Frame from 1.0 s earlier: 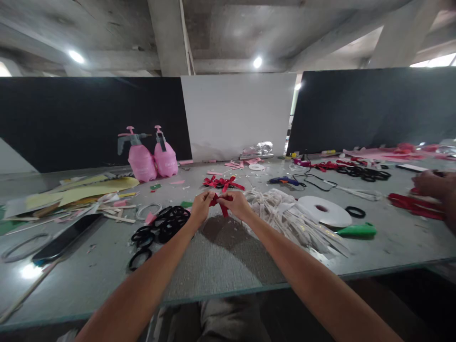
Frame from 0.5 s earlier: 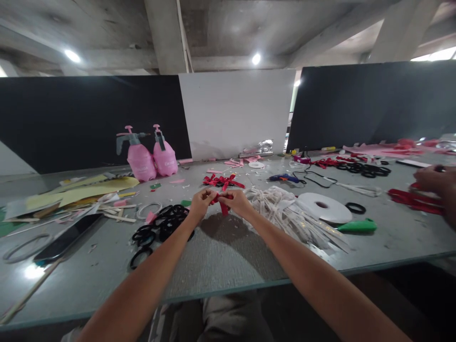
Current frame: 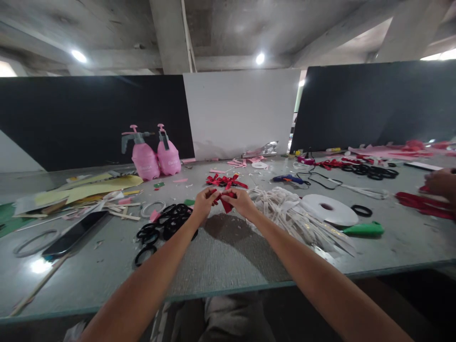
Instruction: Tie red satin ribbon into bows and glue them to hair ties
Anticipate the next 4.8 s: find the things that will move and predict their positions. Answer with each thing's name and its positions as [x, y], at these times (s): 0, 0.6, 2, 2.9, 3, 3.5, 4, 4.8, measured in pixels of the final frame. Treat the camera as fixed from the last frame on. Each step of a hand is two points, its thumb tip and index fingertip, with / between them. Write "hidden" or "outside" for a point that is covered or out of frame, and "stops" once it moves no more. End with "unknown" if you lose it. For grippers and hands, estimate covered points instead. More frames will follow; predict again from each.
left hand: [220, 192]/[218, 195] [212, 185]/[209, 189] [223, 193]/[222, 196] [216, 186]/[214, 190] [215, 186]/[214, 190] [224, 193]/[219, 189] [224, 196]/[221, 188] [224, 194]/[223, 195]
right hand: [223, 197]/[222, 196] [226, 188]/[226, 186] [221, 202]/[222, 192] [224, 194]/[223, 188] [227, 189]/[225, 186] [226, 191]/[227, 184] [227, 189]/[228, 185] [231, 187]/[230, 183]

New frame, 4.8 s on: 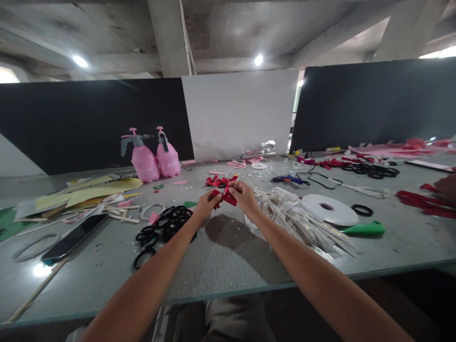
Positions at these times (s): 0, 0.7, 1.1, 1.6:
right hand: [230, 189]/[228, 185] [226, 192]/[224, 196] [224, 194]/[222, 192] [228, 188]/[227, 191]

